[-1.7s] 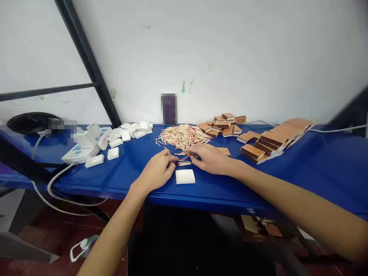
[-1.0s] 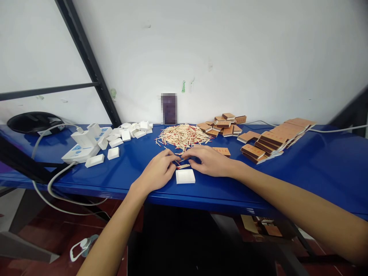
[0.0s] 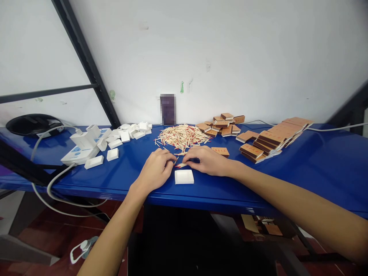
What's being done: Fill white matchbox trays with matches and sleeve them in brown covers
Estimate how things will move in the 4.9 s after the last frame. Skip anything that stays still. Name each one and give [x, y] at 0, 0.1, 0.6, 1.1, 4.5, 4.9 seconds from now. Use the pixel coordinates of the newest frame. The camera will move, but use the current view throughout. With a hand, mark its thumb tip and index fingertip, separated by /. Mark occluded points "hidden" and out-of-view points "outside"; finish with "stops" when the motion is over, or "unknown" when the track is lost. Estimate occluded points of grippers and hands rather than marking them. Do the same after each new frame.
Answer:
left hand: [171, 160]/[178, 163] [171, 160]/[178, 164] [172, 163]/[184, 162] [170, 163]/[175, 171] unknown
right hand: [187, 163]/[182, 166] [187, 163]/[183, 166] [187, 164]/[183, 167] [186, 165]/[182, 168] [197, 152]/[195, 153] [198, 149]/[195, 154]

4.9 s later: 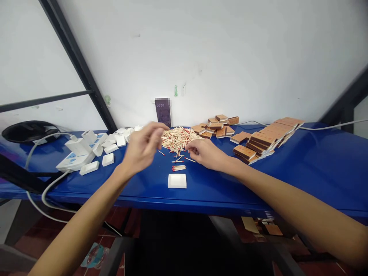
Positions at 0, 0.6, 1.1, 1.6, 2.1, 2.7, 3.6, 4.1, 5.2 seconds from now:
left hand: [166, 131]/[169, 129] [176, 157]/[173, 161] [172, 165]/[175, 164] [168, 162]/[173, 163] [173, 164]/[176, 165] [173, 158]/[173, 160] [175, 161]/[173, 165] [174, 166]/[174, 168] [170, 158]/[168, 162]
right hand: [192, 152]/[189, 157] [188, 158]/[185, 158] [189, 159]/[180, 160] [189, 159]/[181, 161] [190, 159]/[183, 160] [188, 160]/[180, 162] [185, 161]/[176, 164] [187, 159]/[183, 161] [183, 166]/[180, 168]

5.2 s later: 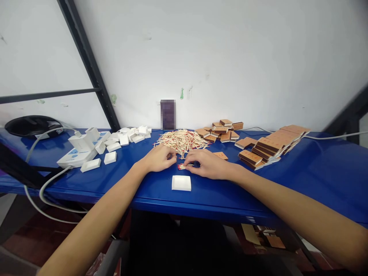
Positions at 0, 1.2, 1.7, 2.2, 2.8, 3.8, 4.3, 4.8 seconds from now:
left hand: [174, 159]/[171, 163] [180, 164]/[173, 164] [178, 162]/[173, 163] [179, 161]/[173, 164] [178, 161]/[174, 163] [179, 164]/[179, 163] [183, 169]/[181, 164] [183, 168]/[185, 160]

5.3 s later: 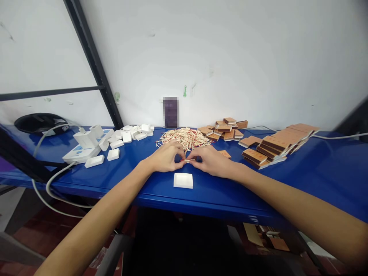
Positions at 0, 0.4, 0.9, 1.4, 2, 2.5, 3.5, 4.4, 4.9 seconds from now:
small bunch of red-tipped matches: [188, 161] [189, 160] [189, 160] [185, 178] [183, 179] [184, 180] [185, 179] [182, 179] [181, 180]
left hand: [186, 162]/[184, 163] [183, 162]/[180, 163] [182, 163]/[178, 164] [177, 180]/[175, 181] [181, 186]/[183, 181] [182, 186]/[181, 182] [179, 185]/[181, 182] stops
right hand: [191, 162]/[187, 163] [191, 161]/[188, 163] [192, 163]/[189, 163] [187, 182]/[185, 181] [185, 182]/[184, 182] [187, 182]/[183, 180] [187, 187]/[185, 179] [185, 178]/[187, 181] [181, 180]/[184, 183]

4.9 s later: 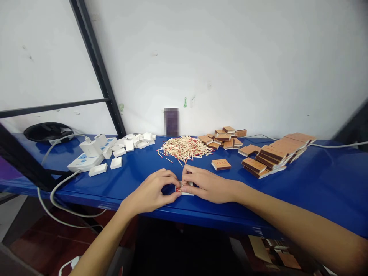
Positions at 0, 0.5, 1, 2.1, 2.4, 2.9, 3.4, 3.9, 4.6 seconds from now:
few loose red-tipped matches: hidden hidden hidden [185, 164] [182, 166] [183, 170] [185, 170] [186, 173] [179, 173]
left hand: [180, 193]/[181, 192] [180, 193]/[181, 191] [181, 193]/[181, 191] [179, 185]/[181, 170] [178, 180]/[177, 165] [179, 183]/[180, 176] [173, 176]/[176, 173] [169, 171]/[174, 167] [171, 172]/[178, 174]
right hand: [182, 189]/[185, 192] [194, 164]/[187, 158] [193, 162]/[192, 167] [188, 166]/[180, 164] [184, 167]/[179, 168] [192, 167]/[188, 171] [193, 170]/[178, 171] [187, 171]/[183, 176] [183, 172]/[178, 173]

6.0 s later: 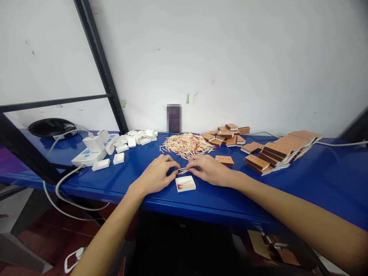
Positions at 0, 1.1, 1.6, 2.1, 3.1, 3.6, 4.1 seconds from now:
right hand: [189, 169]/[185, 172] [193, 168]/[187, 167] [196, 162]/[190, 162] [196, 163]/[194, 165] [203, 165]/[201, 169] [204, 169]/[198, 170] [201, 157]/[198, 160]

